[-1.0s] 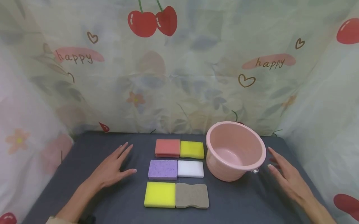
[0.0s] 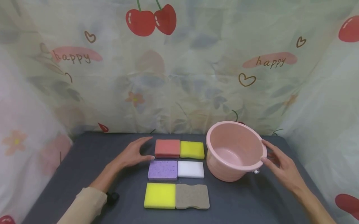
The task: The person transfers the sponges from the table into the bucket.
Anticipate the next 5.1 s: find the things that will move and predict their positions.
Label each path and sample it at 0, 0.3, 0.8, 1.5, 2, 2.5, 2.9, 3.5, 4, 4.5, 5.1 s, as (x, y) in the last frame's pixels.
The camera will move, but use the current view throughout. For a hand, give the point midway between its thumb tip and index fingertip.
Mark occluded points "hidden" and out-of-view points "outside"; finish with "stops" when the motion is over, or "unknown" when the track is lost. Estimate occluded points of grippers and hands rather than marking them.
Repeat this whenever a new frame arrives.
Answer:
red sponge: (167, 148) (167, 148) (167, 148) (166, 146) (167, 138) (182, 130) (190, 126) (208, 126) (224, 129) (235, 133) (240, 137)
left hand: (155, 146) (159, 145) (165, 145) (167, 143) (168, 135) (181, 128) (188, 124) (206, 123) (220, 126) (231, 131) (237, 134)
right hand: (258, 148) (257, 147) (258, 145) (255, 145) (253, 142) stops

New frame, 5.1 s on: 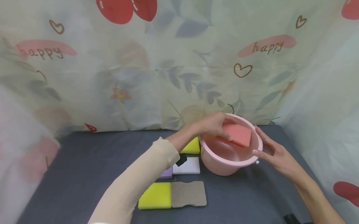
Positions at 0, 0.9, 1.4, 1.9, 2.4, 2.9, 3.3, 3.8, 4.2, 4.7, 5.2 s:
red sponge: (236, 134) (219, 153) stops
purple sponge: (167, 173) (167, 173) (167, 173) (167, 173) (167, 173) (167, 173) (167, 173) (167, 173) (148, 172) (150, 169) (148, 159)
left hand: (233, 130) (233, 130) (220, 118) (201, 121) (182, 128) (169, 140) (161, 151) (157, 161) (157, 166) (158, 164) (157, 155)

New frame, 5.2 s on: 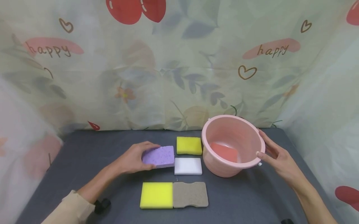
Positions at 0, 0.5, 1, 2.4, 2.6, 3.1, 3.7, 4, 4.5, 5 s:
purple sponge: (159, 157) (161, 148) (171, 141) (218, 132) (224, 134) (233, 142) (236, 147) (234, 148) (225, 152) (225, 152)
left hand: (159, 155) (161, 146) (170, 140) (214, 131) (219, 133) (229, 141) (230, 146) (229, 146) (227, 142) (214, 141)

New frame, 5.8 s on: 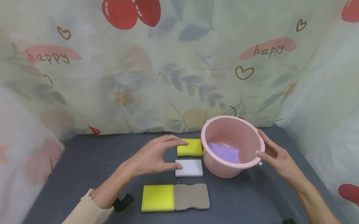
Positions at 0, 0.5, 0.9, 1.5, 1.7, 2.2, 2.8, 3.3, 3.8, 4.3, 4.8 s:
yellow sponge: (158, 198) (158, 198) (158, 198) (158, 198) (158, 197) (155, 193) (160, 174) (172, 156) (186, 143) (201, 136) (219, 130)
left hand: (185, 154) (170, 165) (161, 183) (160, 194) (161, 195) (158, 190) (163, 173) (174, 156) (186, 142) (199, 135) (216, 129)

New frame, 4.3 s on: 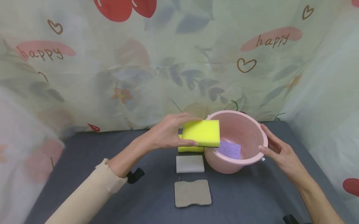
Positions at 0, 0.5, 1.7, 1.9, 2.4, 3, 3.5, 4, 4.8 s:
yellow sponge: (201, 133) (220, 126) (237, 130) (235, 134) (230, 138) stops
yellow sponge: (190, 149) (190, 149) (190, 149) (190, 149) (190, 149) (190, 149) (190, 149) (191, 142) (190, 140)
left hand: (199, 132) (217, 126) (233, 128) (232, 129) (224, 125) (199, 124) (187, 132) (188, 140) (189, 139)

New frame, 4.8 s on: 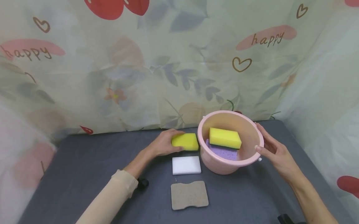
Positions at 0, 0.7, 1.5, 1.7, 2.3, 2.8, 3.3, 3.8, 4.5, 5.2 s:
yellow sponge: (185, 142) (180, 131) (182, 119) (186, 117) (205, 119) (225, 129) (233, 137) (233, 141) (227, 149) (227, 149)
left hand: (185, 140) (179, 129) (180, 119) (184, 117) (202, 122) (220, 129) (230, 136) (229, 140) (223, 138) (200, 135)

